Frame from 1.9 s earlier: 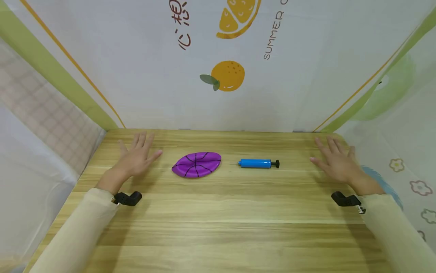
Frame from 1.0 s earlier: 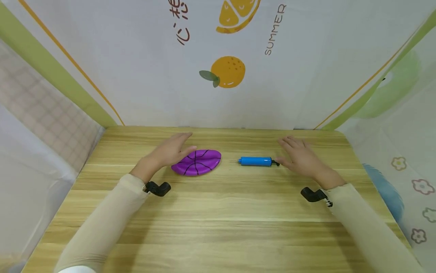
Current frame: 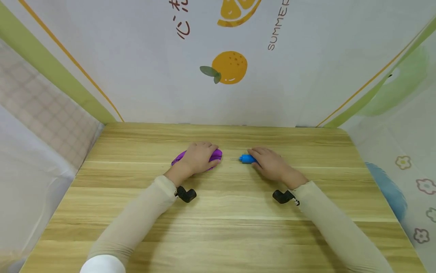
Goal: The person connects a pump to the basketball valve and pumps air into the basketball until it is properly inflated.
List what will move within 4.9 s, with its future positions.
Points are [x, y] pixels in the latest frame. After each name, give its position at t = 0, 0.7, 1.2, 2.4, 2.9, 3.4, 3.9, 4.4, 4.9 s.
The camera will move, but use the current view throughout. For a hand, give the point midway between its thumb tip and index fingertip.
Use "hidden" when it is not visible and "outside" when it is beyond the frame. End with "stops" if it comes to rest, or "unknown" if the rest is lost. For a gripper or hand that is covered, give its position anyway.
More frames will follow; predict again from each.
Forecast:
small purple basketball: [197, 160] [197, 160] [197, 159] [202, 161] [204, 162] [204, 162] stops

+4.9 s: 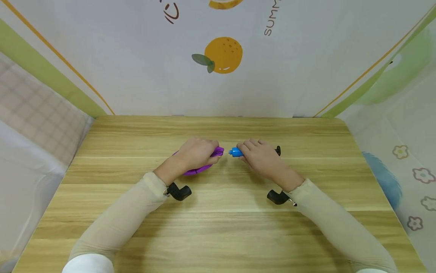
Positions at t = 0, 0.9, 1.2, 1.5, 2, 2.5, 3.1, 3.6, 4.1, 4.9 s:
small purple basketball: [199, 160] [202, 161] [199, 163] [198, 159] [188, 144] [182, 137] [185, 138] [188, 140] stops
blue hand pump with black plunger: [250, 152] [247, 151] [244, 154] [242, 153] [235, 146] [228, 145] [223, 155] [225, 162] [225, 158] [226, 159]
left hand: [213, 156] [215, 156] [214, 157] [212, 154] [205, 142] [201, 138] [202, 143] [210, 150] [228, 163] [233, 167]
right hand: [236, 152] [232, 152] [230, 155] [229, 153] [239, 149] [242, 154] [235, 177] [237, 184] [237, 179] [237, 179]

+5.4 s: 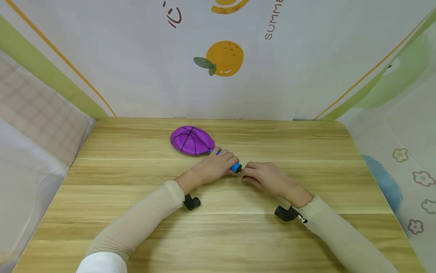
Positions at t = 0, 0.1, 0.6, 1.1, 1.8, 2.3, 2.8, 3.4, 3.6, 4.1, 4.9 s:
right hand: [239, 179] [239, 179] [248, 183] [261, 192] [260, 187] [248, 178] [239, 174] [243, 179] [250, 183] [261, 190] [256, 183]

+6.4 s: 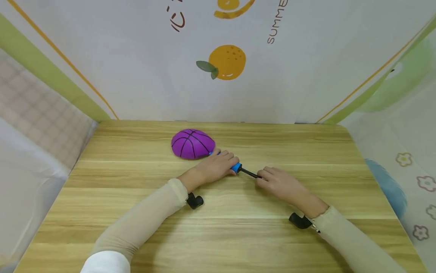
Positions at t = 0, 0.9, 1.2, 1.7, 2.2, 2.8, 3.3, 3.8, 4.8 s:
right hand: [257, 183] [258, 180] [251, 176] [243, 173] [249, 175] [268, 184] [272, 187] [257, 181] [243, 176]

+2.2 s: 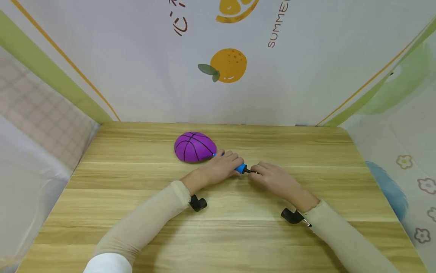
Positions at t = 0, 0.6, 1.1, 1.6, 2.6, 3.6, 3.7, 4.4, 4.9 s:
right hand: [250, 177] [269, 186] [273, 188] [258, 183] [244, 178] [269, 193] [268, 193] [250, 180] [241, 178]

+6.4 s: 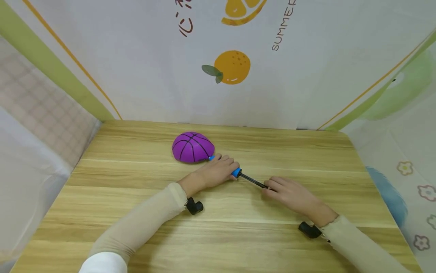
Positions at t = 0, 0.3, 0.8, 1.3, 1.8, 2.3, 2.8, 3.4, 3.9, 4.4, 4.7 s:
right hand: [265, 191] [253, 186] [243, 178] [246, 181] [262, 188] [270, 193] [271, 194] [255, 185] [240, 177] [246, 181] [255, 187]

